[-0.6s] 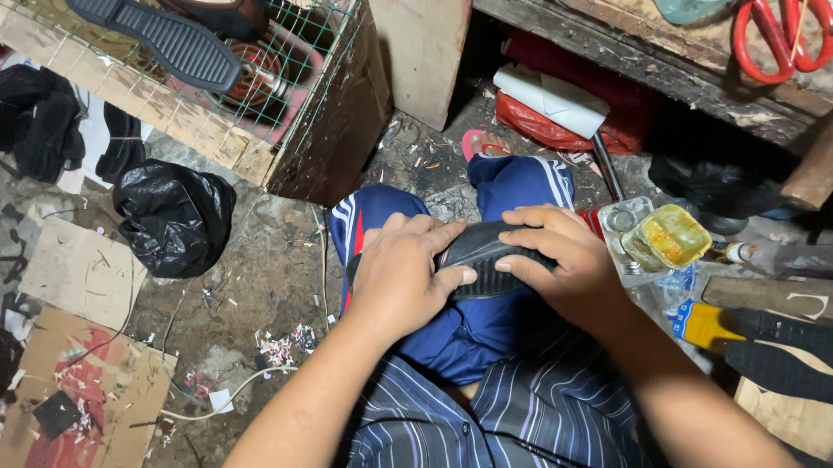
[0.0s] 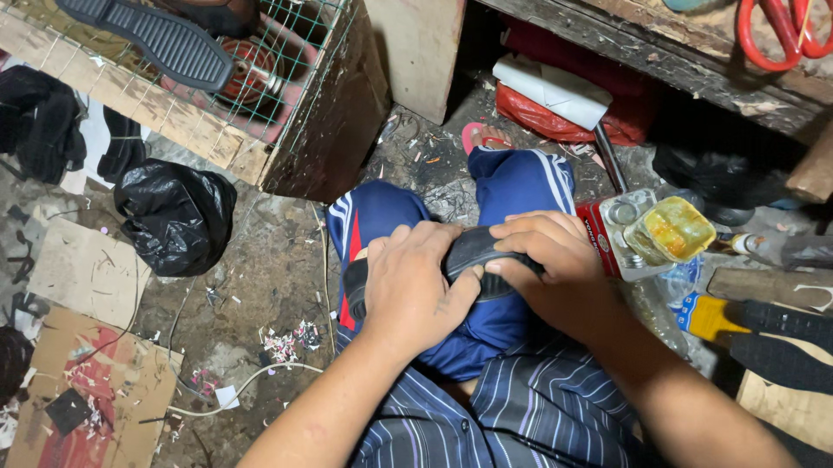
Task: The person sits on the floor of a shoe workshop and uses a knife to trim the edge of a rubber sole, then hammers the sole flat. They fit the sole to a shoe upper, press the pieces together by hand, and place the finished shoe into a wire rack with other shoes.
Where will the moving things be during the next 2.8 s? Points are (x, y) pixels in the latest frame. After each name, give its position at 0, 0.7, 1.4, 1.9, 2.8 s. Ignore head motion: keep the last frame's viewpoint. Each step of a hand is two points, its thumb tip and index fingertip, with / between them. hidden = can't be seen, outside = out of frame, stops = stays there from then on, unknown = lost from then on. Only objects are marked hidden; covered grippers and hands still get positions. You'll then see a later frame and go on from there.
black shoe with ribbed rubber sole: (450, 270) (459, 269) (469, 272) (469, 274) (424, 206)
left hand: (475, 277)/(461, 231) (495, 281)/(480, 228) (497, 287)/(485, 238) (522, 287)/(505, 239) (395, 221)/(396, 183)
right hand: (495, 267)/(504, 248) (516, 269)/(525, 249) (535, 273)/(547, 252) (540, 282)/(549, 242) (493, 333)/(532, 224)

